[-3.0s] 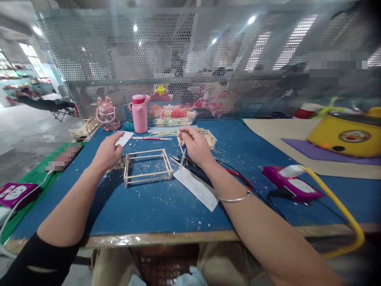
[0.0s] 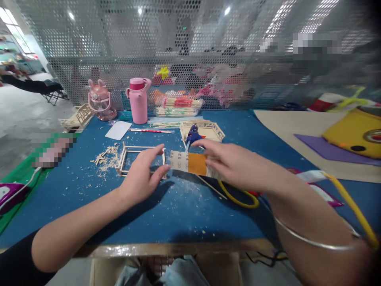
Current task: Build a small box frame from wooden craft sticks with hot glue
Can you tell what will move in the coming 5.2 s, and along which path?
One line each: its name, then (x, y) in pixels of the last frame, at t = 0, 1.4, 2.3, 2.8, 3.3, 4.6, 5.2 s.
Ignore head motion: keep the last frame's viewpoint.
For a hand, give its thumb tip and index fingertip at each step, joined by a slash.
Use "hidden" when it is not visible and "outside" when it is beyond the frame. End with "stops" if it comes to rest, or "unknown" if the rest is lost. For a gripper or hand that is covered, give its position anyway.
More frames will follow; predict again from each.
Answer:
white and orange sanding card: (194, 164) (185, 168) (186, 163) (181, 167) (178, 167) (178, 168) (179, 163)
left hand: (167, 165)/(167, 146) (165, 174)/(167, 175) (166, 175)/(162, 174) (164, 175)/(162, 175) (163, 175)/(162, 175) stops
right hand: (207, 159)/(192, 149) (179, 177)/(172, 169) (179, 171)/(170, 170) (178, 174)/(169, 174) (178, 176)/(168, 173) (178, 175)/(167, 169) (176, 174)/(166, 165)

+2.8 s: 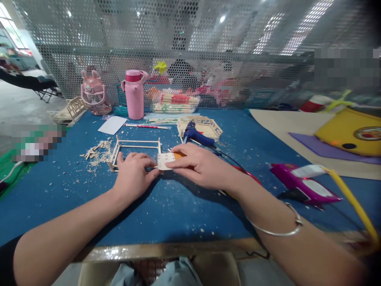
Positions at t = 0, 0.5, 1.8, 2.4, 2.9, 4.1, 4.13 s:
white and orange sanding card: (178, 160) (175, 160) (173, 161) (175, 156) (170, 165) (187, 162) (186, 158)
right hand: (174, 168)/(165, 168) (175, 170)/(164, 167) (175, 169)/(162, 163) (173, 168)/(162, 159) (173, 173)/(162, 168) (180, 170)/(168, 165) (179, 168)/(167, 162)

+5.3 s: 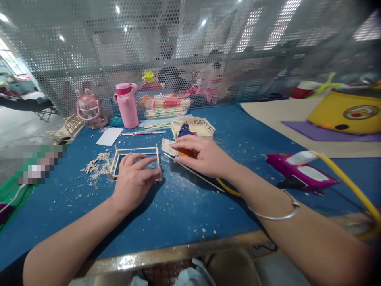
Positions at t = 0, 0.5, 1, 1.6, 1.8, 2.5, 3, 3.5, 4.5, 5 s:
wooden stick box frame: (136, 162) (135, 162) (138, 169) (138, 172) (138, 171) (132, 170) (134, 176) (143, 168) (137, 156) (140, 159)
white and orange sanding card: (183, 152) (167, 167) (187, 146) (174, 145) (170, 147) (174, 142) (174, 143) (175, 144) (164, 159) (165, 157)
left hand: (158, 172)/(161, 173) (153, 175)/(154, 178) (158, 176)/(158, 182) (160, 152)/(159, 151) (159, 153)/(160, 152) (151, 153)/(152, 147) (148, 183)/(146, 177) (136, 187)/(139, 189) (156, 169)/(155, 170) (149, 177)/(149, 177)
right hand: (176, 157)/(169, 148) (170, 176)/(160, 173) (181, 152)/(173, 147) (169, 150)/(164, 146) (167, 153)/(162, 151) (172, 148)/(166, 144) (173, 149)/(167, 144) (174, 151)/(166, 145) (162, 167)/(157, 164) (164, 164)/(157, 157)

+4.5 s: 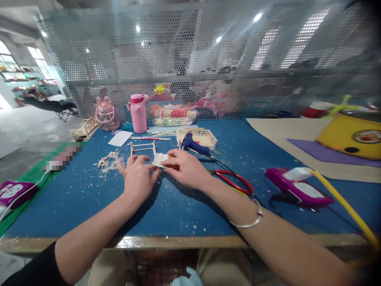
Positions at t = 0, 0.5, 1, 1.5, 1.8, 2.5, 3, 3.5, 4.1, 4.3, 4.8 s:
wooden stick box frame: (143, 156) (145, 159) (145, 158) (144, 158) (144, 158) (144, 157) (144, 156) (144, 157) (143, 159) (146, 159) (137, 163)
white and orange sanding card: (167, 161) (168, 160) (159, 167) (164, 167) (163, 167) (159, 170) (159, 171) (161, 171) (180, 151) (181, 150) (187, 148)
left hand: (158, 170)/(158, 171) (151, 175)/(152, 176) (149, 173)/(144, 170) (150, 173)/(145, 172) (150, 173)/(145, 172) (146, 174)/(146, 173) (147, 174)/(146, 173) (148, 174)/(145, 172) (150, 174)/(150, 164) (154, 175)/(148, 175) (122, 175)/(124, 169)
right hand: (164, 168)/(160, 165) (166, 166)/(160, 159) (157, 175)/(150, 170) (161, 174)/(154, 172) (162, 173)/(154, 173) (160, 178)/(152, 176) (162, 179)/(153, 177) (165, 178)/(156, 177) (176, 155)/(169, 150) (177, 153)/(170, 148) (180, 151)/(174, 146)

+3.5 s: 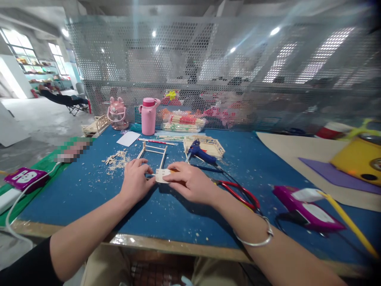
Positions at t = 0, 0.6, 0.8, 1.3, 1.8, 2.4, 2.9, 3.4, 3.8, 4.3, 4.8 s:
wooden stick box frame: (151, 160) (151, 161) (153, 162) (144, 165) (144, 171) (147, 168) (153, 173) stops
white and orange sanding card: (169, 176) (190, 158) (191, 157) (196, 156) (201, 156) (209, 164) (217, 169) stops
left hand: (154, 176)/(151, 175) (157, 177)/(157, 167) (160, 179)/(154, 177) (129, 175)/(132, 169) (129, 190)/(130, 159) (124, 174)/(130, 174) (139, 170)/(137, 171) (130, 151)/(130, 149) (135, 148)/(137, 152) (136, 160)/(140, 155) (127, 144)/(124, 132)
right hand: (171, 183)/(163, 180) (185, 162)/(178, 156) (186, 160)/(179, 154) (189, 158)/(183, 152) (195, 159)/(196, 158) (195, 159)/(197, 155) (177, 162)/(176, 172) (183, 169)/(186, 172) (185, 165)/(183, 167) (167, 170)/(164, 157) (201, 147)/(204, 130)

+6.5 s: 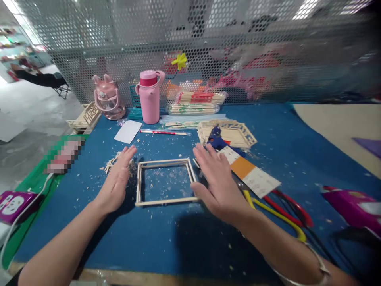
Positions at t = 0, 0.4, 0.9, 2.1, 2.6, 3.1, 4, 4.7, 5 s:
wooden stick box frame: (167, 182) (166, 182) (165, 187) (133, 146) (158, 145) (145, 148) (139, 170) (144, 169) (146, 167)
white and orange sanding card: (246, 171) (246, 171) (246, 171) (232, 164) (208, 161) (185, 180) (185, 187) (195, 173) (181, 186)
left hand: (128, 170)/(137, 151) (158, 187)/(154, 163) (121, 173)/(128, 152) (164, 182)/(158, 175) (173, 174)/(172, 170) (175, 184)/(175, 182) (165, 179)/(159, 182) (168, 190)/(165, 187) (170, 181)/(172, 179)
right hand: (190, 182)/(191, 149) (174, 180)/(179, 156) (189, 174)/(191, 142) (229, 170)/(233, 164) (206, 175)/(207, 165) (186, 187)/(179, 184) (184, 180)/(175, 174) (185, 175)/(181, 162) (176, 189)/(170, 177)

